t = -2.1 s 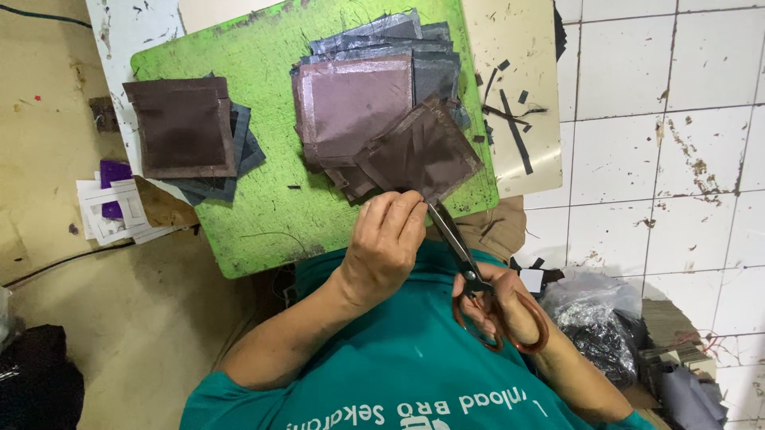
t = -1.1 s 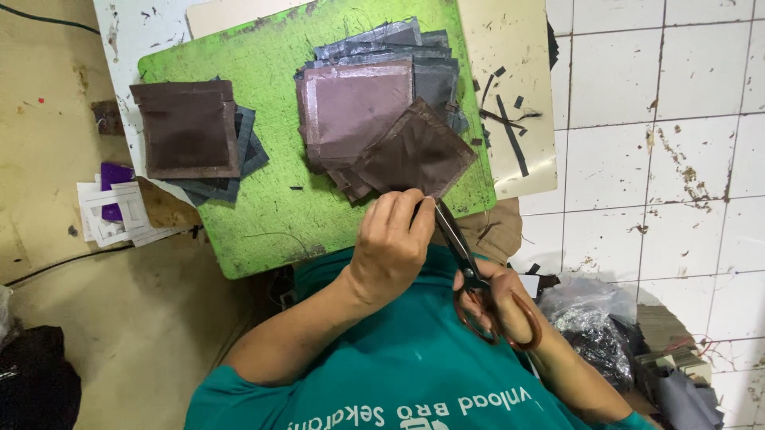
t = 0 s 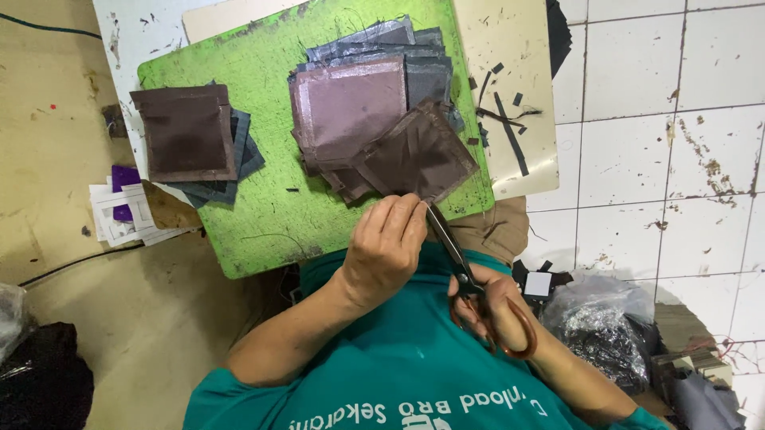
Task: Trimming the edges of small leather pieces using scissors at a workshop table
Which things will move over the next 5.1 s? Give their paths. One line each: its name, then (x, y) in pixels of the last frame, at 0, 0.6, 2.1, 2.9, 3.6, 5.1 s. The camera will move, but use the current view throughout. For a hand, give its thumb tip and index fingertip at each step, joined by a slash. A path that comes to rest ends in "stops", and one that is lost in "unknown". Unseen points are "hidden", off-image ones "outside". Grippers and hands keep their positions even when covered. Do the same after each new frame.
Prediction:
orange-handled scissors: (469, 283) (477, 287) (530, 226) (540, 234) (534, 237) (534, 223)
brown square leather piece: (418, 156) (419, 158) (421, 189) (433, 191) stops
left hand: (420, 208)/(424, 204) (425, 212)/(425, 203) (407, 247)/(417, 237) (459, 242)/(467, 238) (465, 243)/(466, 235) (450, 271)/(446, 264)
right hand: (500, 277)/(444, 291) (513, 273)/(461, 303) (477, 227)/(498, 210) (481, 237)/(504, 221) (470, 243)/(498, 222) (483, 231)/(512, 215)

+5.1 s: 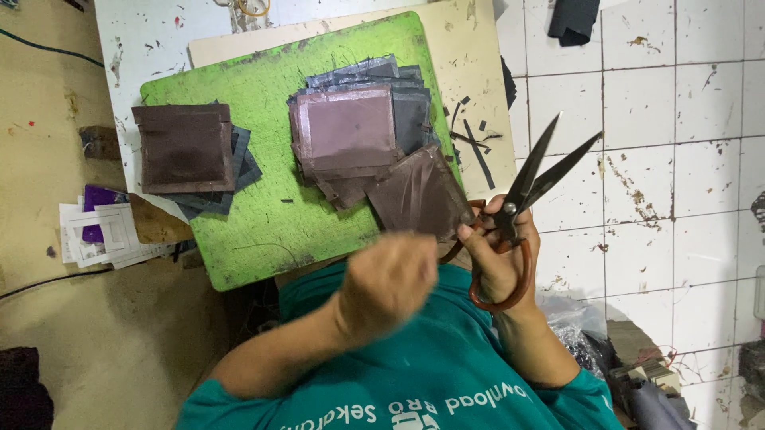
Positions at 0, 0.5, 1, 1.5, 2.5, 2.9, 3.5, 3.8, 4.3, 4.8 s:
orange-handled scissors: (508, 211) (466, 228) (348, 108) stops
brown square leather piece: (420, 197) (381, 184) (298, 166) (282, 167) (290, 163) (292, 162) stops
left hand: (441, 257)/(438, 250) (386, 234)/(380, 240) (282, 203)/(288, 188) (294, 210)/(292, 189) (306, 213)/(308, 201) (302, 218)/(303, 204) (308, 220)/(309, 206) (305, 222)/(304, 208) (307, 222)/(306, 208) (293, 215)/(301, 214)
right hand: (464, 229)/(487, 214) (398, 245)/(430, 223) (356, 137)/(352, 98) (301, 220)/(287, 212) (303, 220)/(292, 211) (318, 218)/(304, 208) (317, 218)/(297, 204) (311, 219)/(296, 211) (316, 215)/(302, 210) (319, 207)/(309, 204)

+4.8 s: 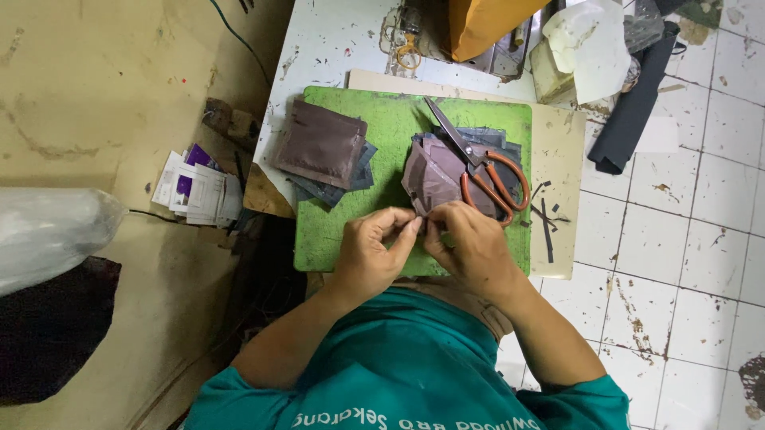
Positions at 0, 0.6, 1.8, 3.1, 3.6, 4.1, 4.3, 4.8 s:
brown square leather piece: (432, 183) (432, 185) (429, 189) (441, 198) (452, 205) (449, 203) (454, 207) (458, 207)
left hand: (415, 222)/(420, 223) (420, 222)/(423, 225) (409, 229)/(412, 231) (424, 219)/(425, 228) (429, 217)/(434, 232) (431, 218)/(429, 235) (433, 219)/(434, 236) (441, 222)/(443, 232)
right hand: (429, 223)/(426, 217) (440, 226)/(430, 214) (426, 221)/(419, 212) (430, 228)/(429, 216) (442, 228)/(441, 217) (437, 230)/(434, 221) (444, 226)/(440, 222) (447, 230)/(443, 220)

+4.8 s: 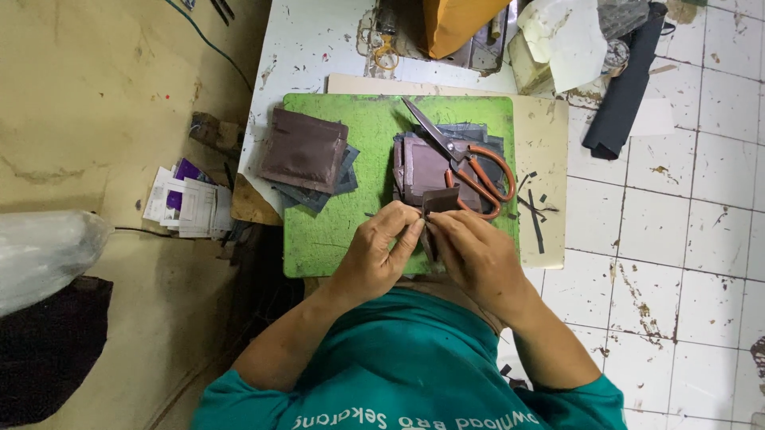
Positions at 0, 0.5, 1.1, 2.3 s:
left hand: (420, 220)/(424, 230) (413, 227)/(414, 243) (419, 227)/(418, 233) (421, 219)/(423, 218)
right hand: (429, 228)/(424, 218) (448, 217)/(440, 215) (434, 223)/(428, 219) (429, 221)/(431, 212)

